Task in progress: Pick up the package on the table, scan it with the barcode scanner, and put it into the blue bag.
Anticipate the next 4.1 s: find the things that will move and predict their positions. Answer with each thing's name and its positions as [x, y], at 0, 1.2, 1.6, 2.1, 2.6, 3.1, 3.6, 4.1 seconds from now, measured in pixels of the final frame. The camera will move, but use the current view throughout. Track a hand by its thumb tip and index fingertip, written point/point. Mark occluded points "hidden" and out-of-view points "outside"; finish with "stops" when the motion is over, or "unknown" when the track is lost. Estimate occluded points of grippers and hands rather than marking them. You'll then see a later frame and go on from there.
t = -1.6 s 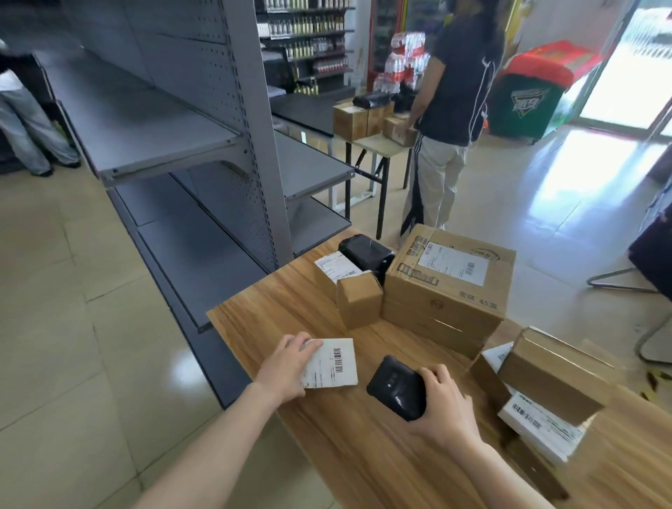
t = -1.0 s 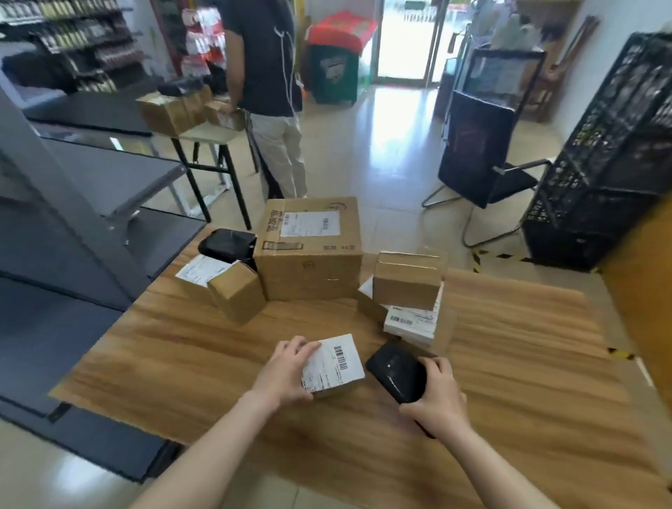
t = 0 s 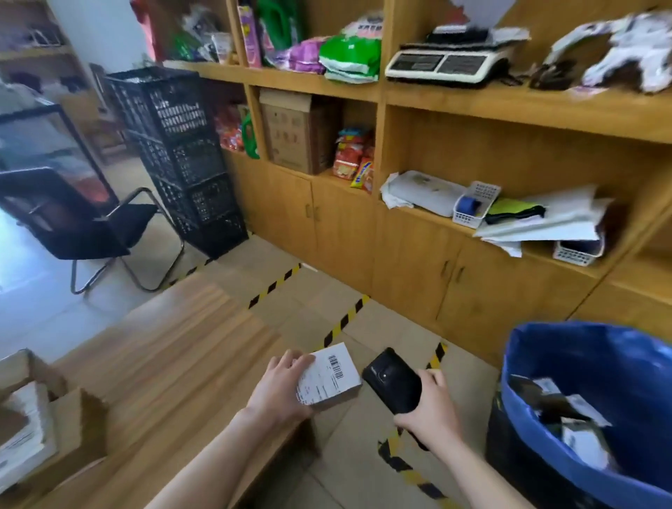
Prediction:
black handheld barcode scanner: [393, 381] [656, 395] [642, 405] [637, 422] [668, 413] outside outside outside
small box with white barcode label: [328, 376] [562, 370] [555, 392] [582, 399] [603, 399] [603, 399] hidden hidden
left hand: [318, 406]/[309, 352] [574, 351]/[582, 328] [569, 376]/[578, 355] [596, 397]/[596, 369] [605, 376]/[615, 365] outside outside outside
right hand: [385, 420]/[404, 373] [636, 404]/outside [621, 405]/[655, 420] [621, 424]/[650, 437] [643, 410]/outside outside outside outside

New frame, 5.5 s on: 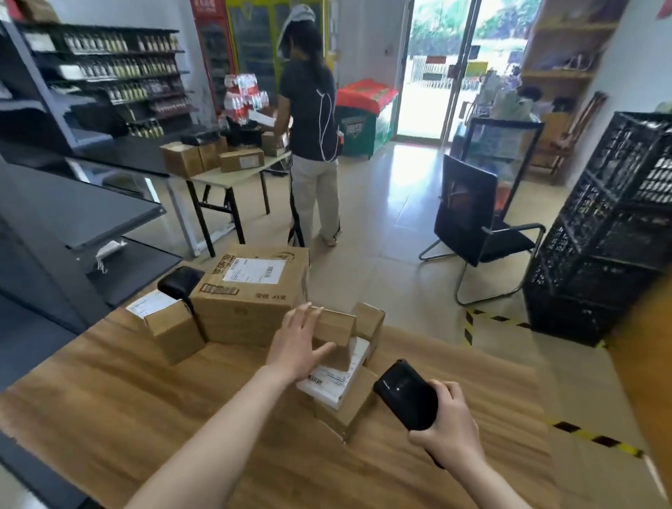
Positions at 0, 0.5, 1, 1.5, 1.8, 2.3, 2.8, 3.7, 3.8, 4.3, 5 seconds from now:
black handheld barcode scanner: [406, 395] [395, 364] [400, 370] [391, 373] [386, 374] [420, 399] [499, 461] hidden hidden hidden hidden
brown box with two-barcode label: [332, 337] [321, 326] [324, 337] [328, 331] [333, 345] [365, 372] [458, 407] hidden hidden hidden hidden
left hand: [333, 344]/[320, 305] [335, 338]/[325, 307] [324, 370]/[320, 331] [323, 363]/[324, 309] [332, 370]/[337, 310] [349, 382]/[352, 318] [418, 410]/[430, 343] unknown
right hand: [408, 434]/[424, 383] [391, 397]/[411, 355] [395, 405]/[418, 358] [391, 411]/[409, 355] [392, 409]/[402, 350] [426, 438]/[438, 374] [492, 505]/[520, 441] unknown

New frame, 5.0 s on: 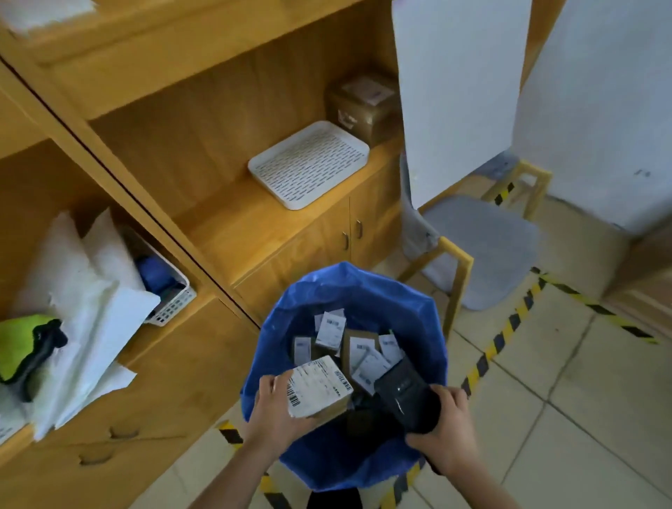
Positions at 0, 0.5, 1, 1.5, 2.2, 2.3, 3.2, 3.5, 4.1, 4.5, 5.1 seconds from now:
black handheld barcode scanner: [407, 396] [366, 376] [369, 372] [380, 369] [597, 452] outside hidden hidden hidden hidden hidden
brown box with two-barcode label: [318, 389] [322, 358] [342, 348] [349, 354] hidden hidden hidden hidden hidden hidden hidden
left hand: [323, 418]/[295, 368] [329, 376]/[307, 347] [345, 368]/[327, 340] [350, 369]/[342, 340] [494, 386]/[501, 354] [564, 416]/[578, 383] unknown
right hand: [407, 442]/[427, 389] [355, 397]/[382, 376] [357, 388]/[381, 376] [366, 386]/[393, 371] [558, 472]/[607, 462] outside unknown

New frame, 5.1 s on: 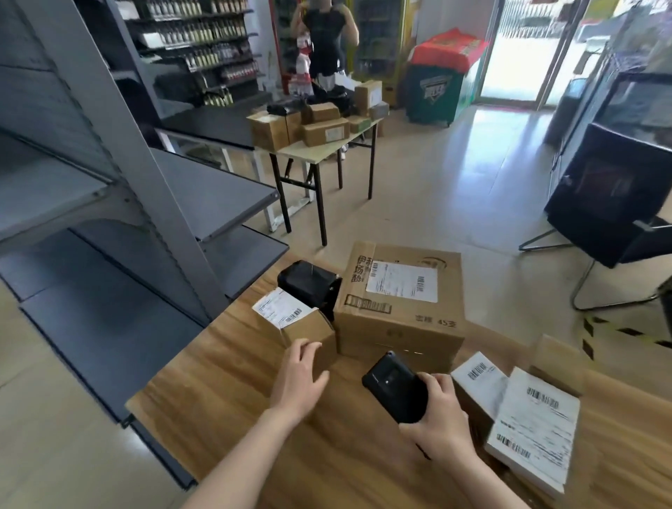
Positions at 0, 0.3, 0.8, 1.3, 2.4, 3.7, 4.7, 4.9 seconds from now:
black handheld barcode scanner: [396, 387] [375, 366] [384, 390] [389, 418] [397, 417] outside hidden hidden
small brown box with white label: [312, 336] [318, 334] [314, 379] [314, 399] [318, 393] outside hidden hidden
left hand: [329, 369]/[320, 341] [323, 333]/[301, 305] [324, 410]/[320, 364] [322, 411]/[314, 396] [287, 400]/[313, 359] outside unknown
right hand: [396, 424]/[415, 373] [372, 398]/[391, 356] [382, 426]/[400, 378] [389, 459]/[407, 402] [402, 435]/[404, 382] outside unknown

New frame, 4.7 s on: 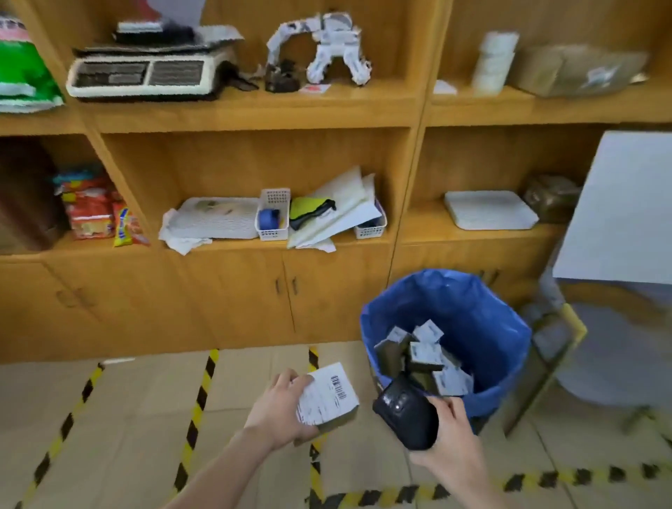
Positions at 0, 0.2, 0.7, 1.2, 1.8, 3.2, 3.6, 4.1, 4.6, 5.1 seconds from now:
black handheld barcode scanner: [406, 412] [441, 388] [485, 337] [461, 340] [459, 345] outside hidden hidden hidden hidden
small brown box with white label: [327, 396] [369, 374] [417, 339] [417, 348] [432, 347] hidden hidden hidden hidden hidden
left hand: [318, 430]/[310, 376] [370, 389]/[362, 346] [441, 325]/[422, 308] [427, 338]/[423, 319] [429, 341]/[433, 325] outside unknown
right hand: [403, 456]/[416, 400] [442, 419]/[455, 380] [480, 353]/[496, 339] [451, 347]/[471, 346] [445, 347]/[468, 352] outside unknown

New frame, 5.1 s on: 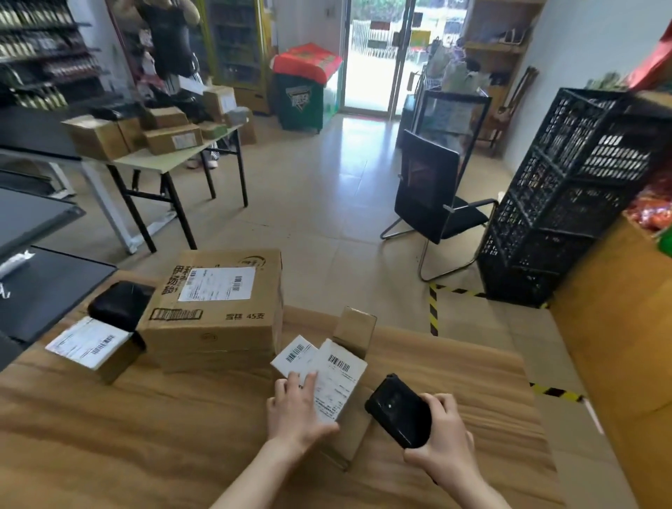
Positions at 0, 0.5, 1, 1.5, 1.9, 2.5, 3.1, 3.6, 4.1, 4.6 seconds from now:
black handheld barcode scanner: [399, 410] [382, 417] [413, 432] outside outside hidden hidden hidden hidden hidden
flat white labeled box: [333, 380] [291, 386] [313, 390] [470, 436] outside hidden hidden hidden hidden hidden
left hand: [340, 422]/[316, 369] [257, 418]/[283, 359] [287, 430]/[302, 366] [442, 481]/[457, 408] outside unknown
right hand: [401, 455]/[414, 398] [401, 449]/[395, 382] [425, 471]/[429, 398] outside outside unknown

